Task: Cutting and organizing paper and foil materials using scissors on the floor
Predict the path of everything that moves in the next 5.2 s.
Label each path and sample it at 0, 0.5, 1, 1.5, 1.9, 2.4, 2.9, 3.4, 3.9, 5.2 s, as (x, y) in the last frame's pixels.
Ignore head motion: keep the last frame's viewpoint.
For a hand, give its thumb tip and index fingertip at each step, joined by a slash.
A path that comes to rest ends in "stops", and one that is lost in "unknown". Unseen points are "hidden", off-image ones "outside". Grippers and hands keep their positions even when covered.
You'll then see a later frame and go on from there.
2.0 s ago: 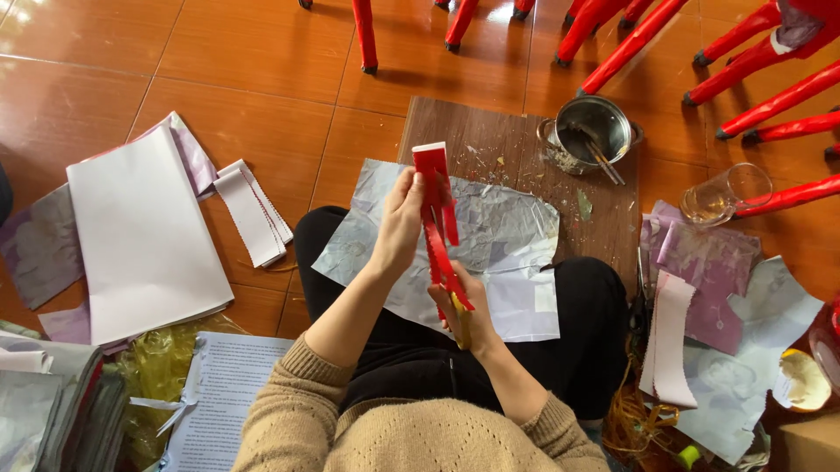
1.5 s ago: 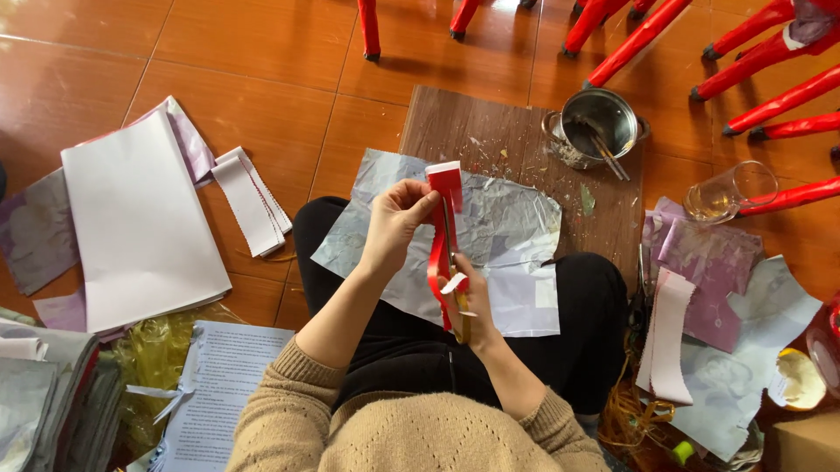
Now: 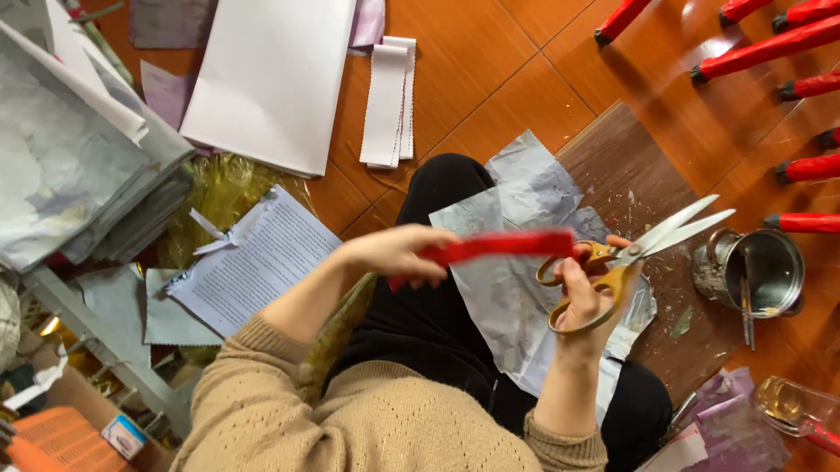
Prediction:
gold-handled scissors: (619, 262) (592, 299) (578, 293) (580, 294) (580, 294) (575, 276) (569, 279) (556, 284) (544, 292) (555, 292)
red paper strip: (492, 246) (435, 119) (418, 132) stops
bundle of serrated white strips: (388, 102) (388, 102) (400, 92) (410, 75) (271, 36) (232, 64) (146, 3) outside outside hidden
large folded white sheet with red inside: (269, 79) (269, 79) (269, 79) (269, 79) (269, 79) (300, 48) (204, 19) (35, 113) (68, 124) (97, 145)
plain lilac paper piece: (164, 92) (164, 92) (164, 92) (164, 92) (164, 92) (186, 98) (66, 143) outside outside hidden
left hand: (440, 274)/(465, 251) (422, 155)/(414, 151) (414, 113)/(372, 96) (413, 92)/(396, 89) (274, 66)/(267, 65) (231, 93)/(231, 91) (135, 8)/(131, 12) outside (13, 182)/outside (332, 169)/(355, 160)
right hand: (569, 257)/(614, 241) (566, 292)/(586, 282) (558, 284)/(573, 277) (563, 286)/(575, 276) (567, 283)/(575, 277) (556, 280)/(565, 273) (547, 275)/(557, 264) (535, 280)/(546, 269) (524, 281)/(536, 270) (535, 298)/(558, 281)

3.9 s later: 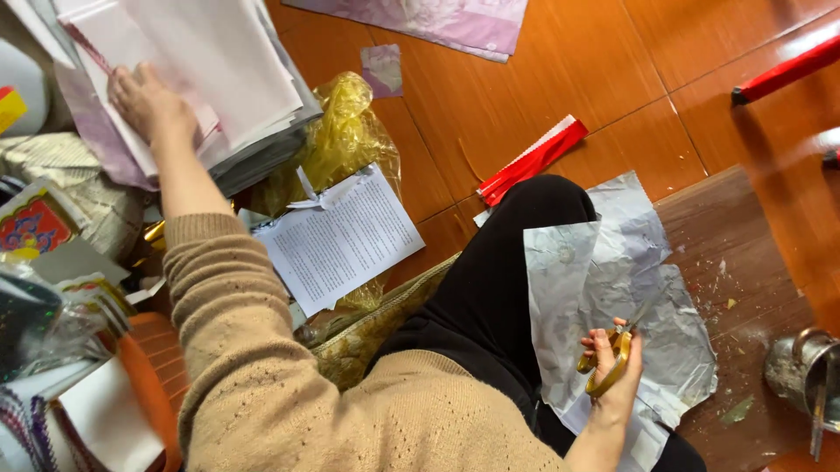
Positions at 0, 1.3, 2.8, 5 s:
gold-handled scissors: (617, 347) (614, 346) (693, 470) (693, 470)
bundle of serrated white strips: (138, 72) hidden (339, 231) hidden
large folded white sheet with red inside: (217, 66) (289, 124) stops
small gold foil piece: (482, 218) (482, 218) (654, 274) hidden
left hand: (161, 107)/(144, 67) (431, 166)/(455, 162) (626, 246)/(636, 237) (693, 368)/(744, 361)
right hand: (600, 331)/(615, 322) (605, 350)/(631, 340) outside outside

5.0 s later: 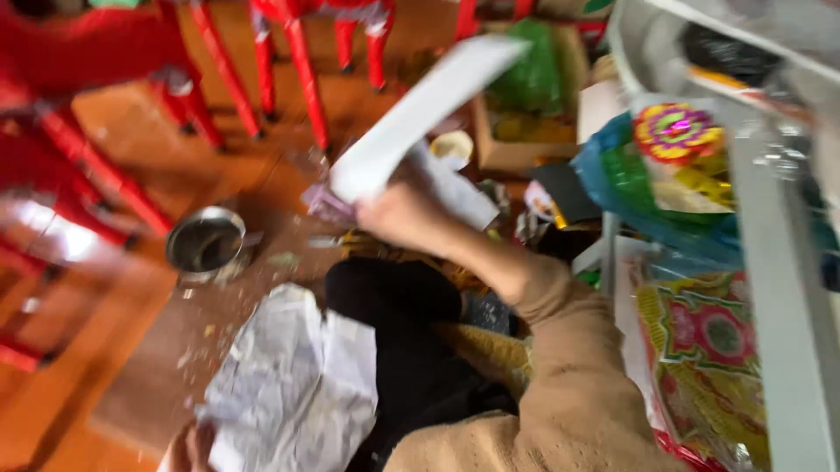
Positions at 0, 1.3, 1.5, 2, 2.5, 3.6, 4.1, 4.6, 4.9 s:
gold-handled scissors: (352, 241) (352, 241) (346, 245) (344, 368) (300, 438) (293, 449) (293, 444) (294, 430) (291, 412)
folded white paper sheet: (420, 115) (108, 463) outside outside outside outside outside outside (179, 469)
left hand: (224, 466)/(193, 437) outside outside outside outside outside outside outside outside
right hand: (363, 196)/(352, 190) (340, 239)/(341, 242) (360, 255)/(328, 235) (301, 398)/(291, 395) outside outside outside/(240, 436) (254, 469)/(273, 471) (248, 424)/(261, 428)

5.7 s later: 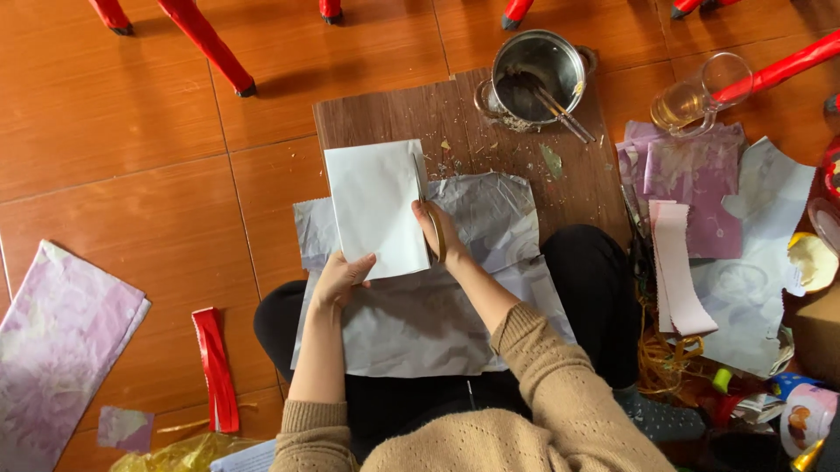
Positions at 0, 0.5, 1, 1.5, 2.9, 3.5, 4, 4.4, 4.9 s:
gold-handled scissors: (428, 212) (426, 203) (426, 205) (433, 291) (412, 273) (416, 265) (415, 248) (413, 234) (417, 209)
folded white paper sheet: (377, 210) (378, 212) (369, 206) (325, 180) (355, 193) (369, 201) (370, 205) (372, 209) (377, 215)
left hand: (383, 251)/(374, 253) (386, 254)/(378, 255) (373, 249)/(367, 249) (351, 234)/(347, 238) (368, 241)/(363, 246) (379, 248)/(372, 251) (379, 248)/(372, 251) (379, 254)/(371, 255) (385, 260)/(378, 256)
right hand: (413, 201)/(413, 216) (412, 186)/(410, 200) (407, 192)/(404, 206) (413, 298)/(420, 279) (397, 277)/(422, 252) (402, 251)/(401, 264) (402, 233)/(401, 251) (406, 221)/(405, 236) (406, 191)/(406, 205)

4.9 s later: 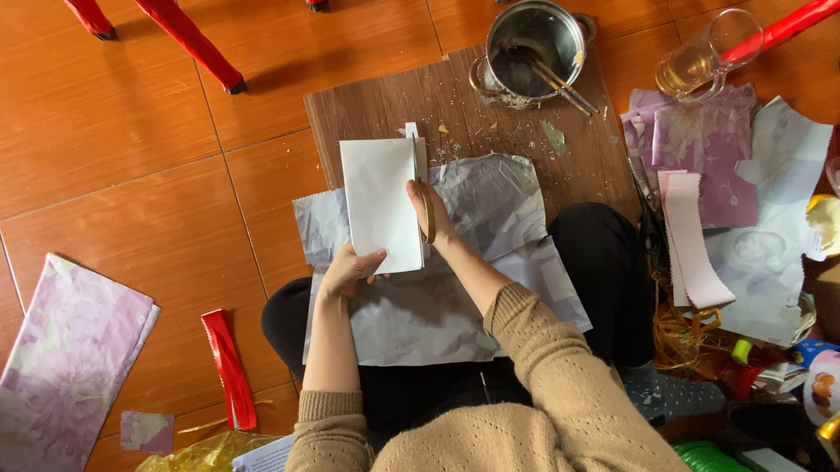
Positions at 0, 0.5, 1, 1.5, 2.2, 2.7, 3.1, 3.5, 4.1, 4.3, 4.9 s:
gold-handled scissors: (421, 197) (423, 205) (429, 267) (419, 267) (416, 250) (413, 241) (416, 225) (414, 213) (411, 198) (413, 192) (470, 202)
folded white paper sheet: (381, 206) (336, 187) (312, 186) (313, 190) (336, 199) (347, 201) (363, 205) (370, 211) (372, 209) (377, 210) (398, 206)
left hand: (392, 251)/(384, 248) (368, 229)/(364, 233) (360, 226)/(357, 232) (365, 230)/(362, 234) (379, 238)/(375, 243) (387, 241)/(381, 245) (391, 245)/(386, 251) (394, 247)/(390, 254) (394, 249)/(389, 255) (392, 248)/(387, 253) (392, 244)/(392, 241)
right hand: (408, 179)/(410, 194) (408, 201)/(412, 211) (408, 273)/(411, 261) (397, 266)/(403, 265) (396, 251)/(403, 234) (398, 229)/(397, 242) (402, 217)/(399, 215) (401, 203)/(404, 219) (393, 186)/(401, 203) (398, 181)/(405, 195) (428, 245)/(429, 228)

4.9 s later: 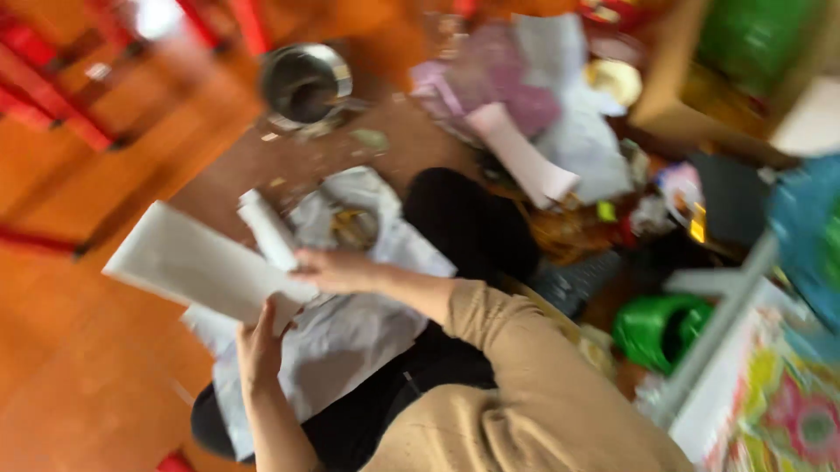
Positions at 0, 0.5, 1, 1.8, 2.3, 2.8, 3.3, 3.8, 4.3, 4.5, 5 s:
gold-handled scissors: (349, 223) (349, 223) (349, 223) (349, 223) (326, 222) (333, 232) (337, 199) (326, 358) (320, 362) (321, 358) (331, 373)
folded white paper sheet: (203, 265) (586, 127) (726, 201) (644, 193) hidden hidden hidden hidden hidden hidden hidden
narrow folded white paper strip: hidden (275, 258) (275, 258) (275, 258) (284, 263) (264, 280) (207, 340) (231, 362) (230, 360) (216, 353) (256, 380)
left hand: (268, 298)/(272, 295) (351, 305)/(361, 301) (295, 322)/(301, 317) (264, 272)/(263, 267) (258, 208)/(232, 221) (237, 241)/(225, 250) (185, 324)/(158, 320) (220, 350)/(192, 343) (223, 348)/(191, 343) (229, 352)/(197, 349) (247, 379)/(267, 375)
right hand: (291, 280)/(292, 266) (535, 187)/(534, 188) (700, 217)/(697, 219) (354, 228)/(345, 220) (334, 252)/(309, 213) (331, 240)/(324, 200) (336, 216)/(322, 184) (341, 391)/(298, 371) (330, 401)/(297, 376) (323, 387)/(293, 372) (349, 371)/(289, 397)

